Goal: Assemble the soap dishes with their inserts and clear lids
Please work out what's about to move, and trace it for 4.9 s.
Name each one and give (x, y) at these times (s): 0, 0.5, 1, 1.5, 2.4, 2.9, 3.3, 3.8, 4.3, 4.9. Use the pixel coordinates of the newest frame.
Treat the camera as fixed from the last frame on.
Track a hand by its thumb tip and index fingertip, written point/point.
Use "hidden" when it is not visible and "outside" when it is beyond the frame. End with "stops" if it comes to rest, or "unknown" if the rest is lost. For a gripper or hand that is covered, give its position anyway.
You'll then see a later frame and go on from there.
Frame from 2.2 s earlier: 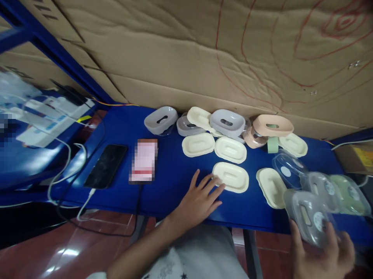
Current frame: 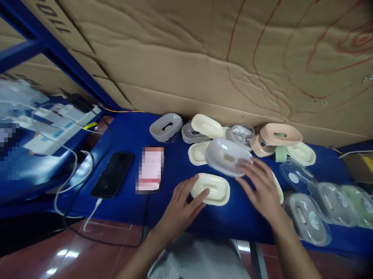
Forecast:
lavender-grey slotted soap dish insert: (228, 157) (211, 186) (210, 191) (211, 191) (211, 191) (211, 192) (211, 192) (210, 191) (214, 197) (215, 198)
clear lid with round sticker: (300, 177) (300, 177) (300, 177) (297, 172) (215, 187) (211, 189) (212, 189) (210, 189) (215, 195) (216, 196)
left hand: (201, 200)/(208, 190) (203, 201)/(210, 192) (204, 205)/(207, 200) (205, 205)/(209, 199) (204, 205)/(202, 185) (204, 207)/(204, 183) (203, 205)/(204, 181) (202, 205)/(204, 180) (205, 212)/(208, 189) (204, 207)/(210, 183)
right hand: (238, 178)/(234, 166) (226, 205)/(217, 193) (264, 172)/(272, 161) (294, 173)/(301, 164) (218, 199)/(215, 188) (223, 205)/(206, 199) (220, 205)/(203, 201) (216, 206)/(205, 196) (223, 210)/(212, 192) (224, 209)/(213, 191)

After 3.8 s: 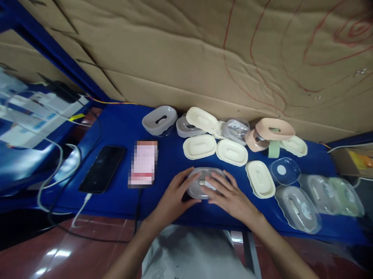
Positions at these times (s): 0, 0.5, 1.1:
lavender-grey slotted soap dish insert: (206, 184) (210, 190) (211, 191)
clear lid with round sticker: (206, 182) (210, 188) (212, 188)
left hand: (198, 198)/(200, 174) (201, 205)/(204, 181) (199, 200)/(206, 177)
right hand: (212, 199)/(200, 189) (219, 202)/(208, 185) (219, 202)/(209, 184)

